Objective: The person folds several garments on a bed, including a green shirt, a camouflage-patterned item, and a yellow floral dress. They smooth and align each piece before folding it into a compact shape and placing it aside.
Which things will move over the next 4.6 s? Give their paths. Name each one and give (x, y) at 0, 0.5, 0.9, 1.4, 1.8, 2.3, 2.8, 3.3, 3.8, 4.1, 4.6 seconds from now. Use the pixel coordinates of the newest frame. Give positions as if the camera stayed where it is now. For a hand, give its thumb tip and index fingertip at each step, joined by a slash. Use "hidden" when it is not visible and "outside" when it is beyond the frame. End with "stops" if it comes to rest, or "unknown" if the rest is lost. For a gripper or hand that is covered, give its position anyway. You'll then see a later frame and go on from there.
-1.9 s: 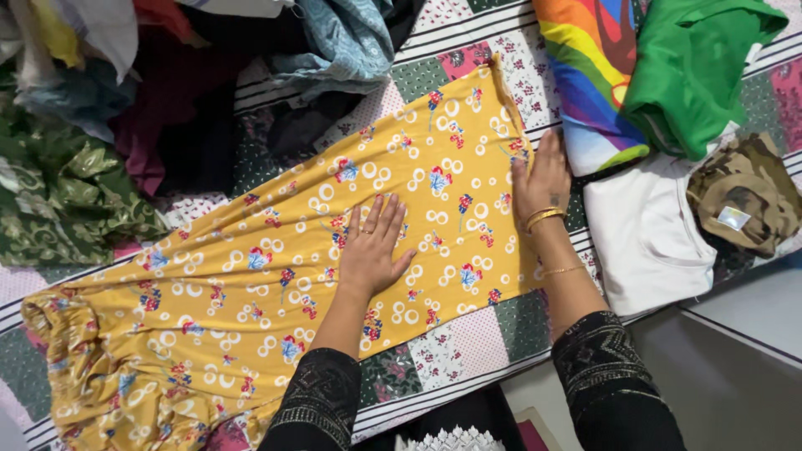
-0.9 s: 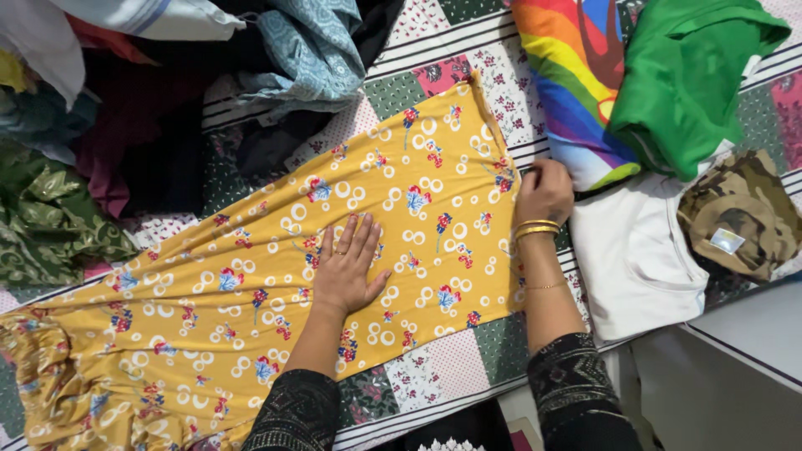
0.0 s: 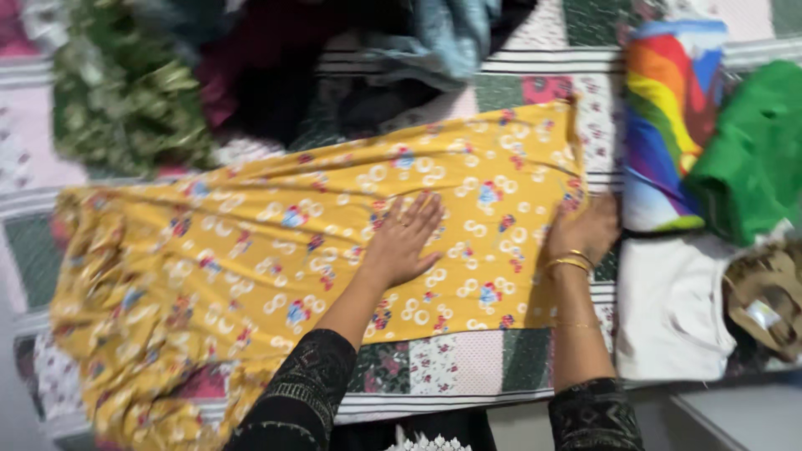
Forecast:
yellow floral garment: (307, 244) (307, 244) (263, 272) (260, 274) (292, 252) (252, 254) (292, 258) (312, 263) (299, 295) (255, 315) (239, 321)
left hand: (437, 256)/(436, 208) (179, 296)/(120, 283) (135, 300)/(116, 280) (102, 336)/(95, 328) (109, 203)/(105, 185) (105, 230)/(61, 212) (154, 336)/(149, 334) (132, 346)/(145, 327) (130, 351)/(133, 333) (69, 361)/(89, 342) (49, 353)/(53, 340)
right hand: (548, 205)/(595, 187) (313, 256)/(310, 228) (178, 207)/(187, 172) (203, 167)/(205, 152) (269, 138)/(272, 132) (234, 198)/(223, 181) (280, 430)/(253, 407) (399, 311)/(395, 309) (366, 339)/(371, 331) (309, 367)/(304, 363) (300, 352)/(295, 351)

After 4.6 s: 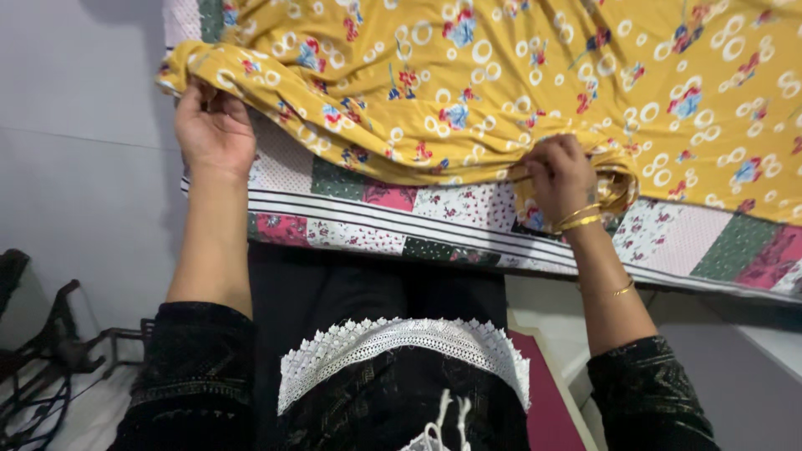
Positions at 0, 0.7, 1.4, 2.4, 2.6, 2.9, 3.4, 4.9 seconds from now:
yellow floral garment: (514, 88) (523, 80) (533, 54) (516, 66) (512, 65) (514, 73) (508, 53) outside
left hand: (190, 82)/(197, 67) (167, 35)/(180, 21) (421, 137)/(416, 100) (397, 151)/(383, 143) (397, 150)/(383, 144) (396, 149)/(383, 142) (396, 148)/(384, 134) outside
right hand: (529, 161)/(530, 156) (645, 94)/(652, 92) (613, 78)/(612, 69) outside outside (457, 13)/(456, 10) outside outside

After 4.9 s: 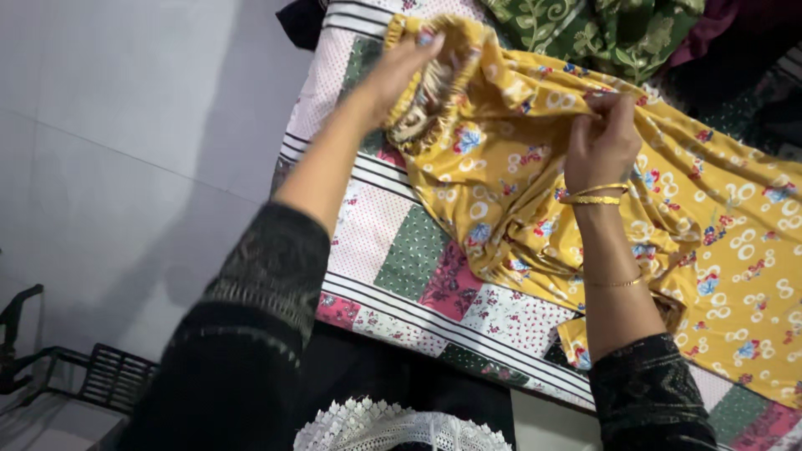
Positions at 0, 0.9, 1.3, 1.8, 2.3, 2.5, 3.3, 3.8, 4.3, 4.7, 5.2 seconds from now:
yellow floral garment: (589, 194) (608, 210) (632, 219) (648, 222) (647, 215) (635, 223) (691, 231) (671, 240) (732, 251) (659, 229) (717, 255)
left hand: (442, 53)/(435, 42) (481, 226)/(486, 210) (498, 253)/(503, 242) (499, 288)/(504, 271) (521, 281)/(530, 271) (522, 283)/(530, 265) (724, 292)/(738, 274) (770, 218)/(762, 212) (773, 293)/(773, 271) (634, 279)/(635, 272) (549, 282)/(565, 255)
right hand: (589, 113)/(598, 106) (628, 252)/(657, 246) (723, 339)/(735, 320) (733, 280)/(740, 266) (700, 155)/(703, 155) (715, 141)/(729, 137) (777, 372)/(776, 371) (753, 340)/(757, 337) outside (747, 293)/(758, 287) outside

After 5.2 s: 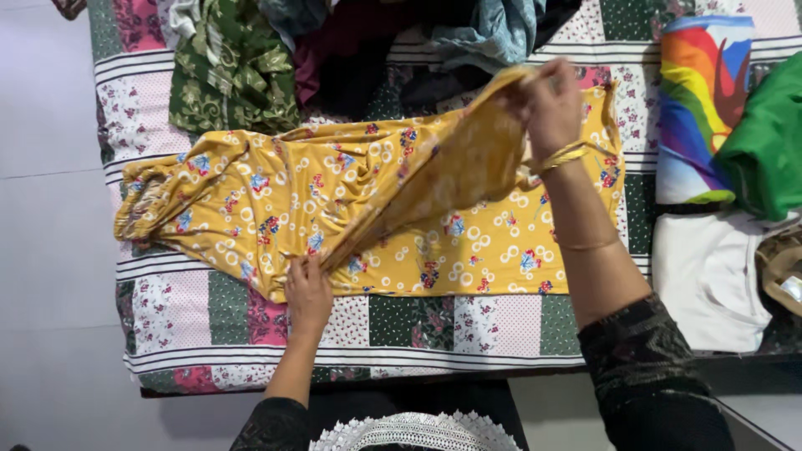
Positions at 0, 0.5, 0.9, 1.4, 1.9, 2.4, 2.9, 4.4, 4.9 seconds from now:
yellow floral garment: (376, 200) (386, 202) (392, 201) (422, 204) (463, 189) (482, 186) (409, 198) (373, 179) (387, 186)
left hand: (326, 280)/(318, 256) (296, 300)/(304, 289) (310, 311)/(312, 293) (533, 129)/(527, 120) (596, 80)/(603, 74) (617, 85)/(614, 79) (573, 99)/(574, 88) (359, 114)/(356, 107) (420, 179)/(402, 137)
right hand: (532, 76)/(543, 79) (614, 262)/(624, 258) (590, 283)/(597, 275) (583, 293)/(591, 284) (586, 289)/(593, 280) (601, 305)/(603, 294) (599, 287)/(598, 281) (450, 101)/(450, 97) (459, 154)/(464, 112)

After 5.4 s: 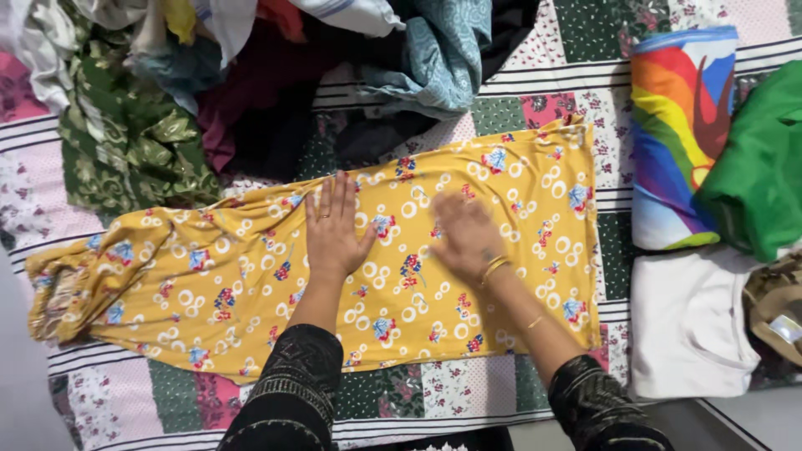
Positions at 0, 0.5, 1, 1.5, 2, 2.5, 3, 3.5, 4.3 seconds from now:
yellow floral garment: (338, 269) (338, 269) (338, 269) (338, 269) (275, 292) (268, 296) (226, 306) (252, 292) (278, 285)
left hand: (375, 223)/(348, 178) (374, 222)/(351, 178) (367, 228)/(342, 182) (222, 300)/(196, 266) (153, 273)/(140, 254) (125, 270)/(131, 257) (43, 257)/(40, 242) (126, 318)/(110, 323) (93, 303)/(105, 301)
right hand: (436, 244)/(444, 193) (440, 257)/(455, 210) (497, 241)/(529, 208) (424, 244)/(460, 219) (253, 262)/(281, 232) (262, 264)/(282, 233) (260, 265)/(279, 235) stops

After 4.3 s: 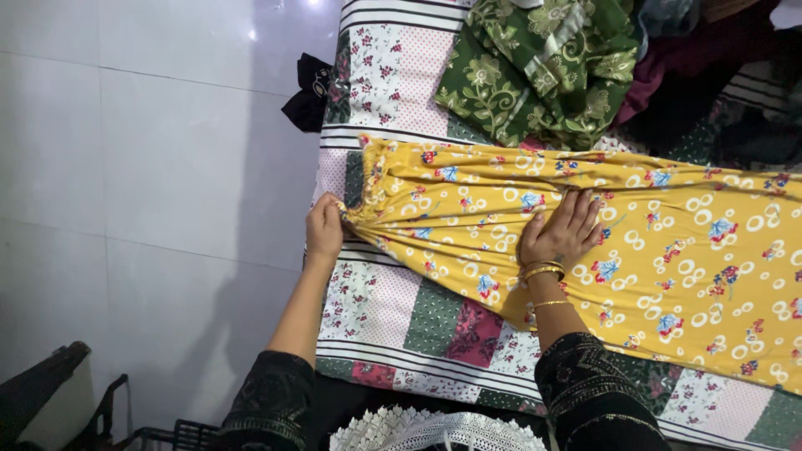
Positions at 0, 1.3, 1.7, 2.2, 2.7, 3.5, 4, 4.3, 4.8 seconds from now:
yellow floral garment: (595, 244) (635, 244) (699, 246) (725, 251) (723, 247) (673, 237) (658, 236) (657, 230) (759, 284)
left hand: (328, 202)/(336, 204) (392, 186)/(382, 180) (581, 285)/(573, 238) (680, 328)/(689, 295) (615, 295)/(579, 262) (547, 263)/(549, 277) (560, 266)/(555, 280) (604, 297)/(595, 263) outside
right hand: (540, 213)/(576, 189) (458, 223)/(448, 204) (574, 250)/(563, 232) outside (785, 325)/outside (649, 303)/(699, 254) (613, 297)/(632, 264) (629, 254)/(625, 230) outside

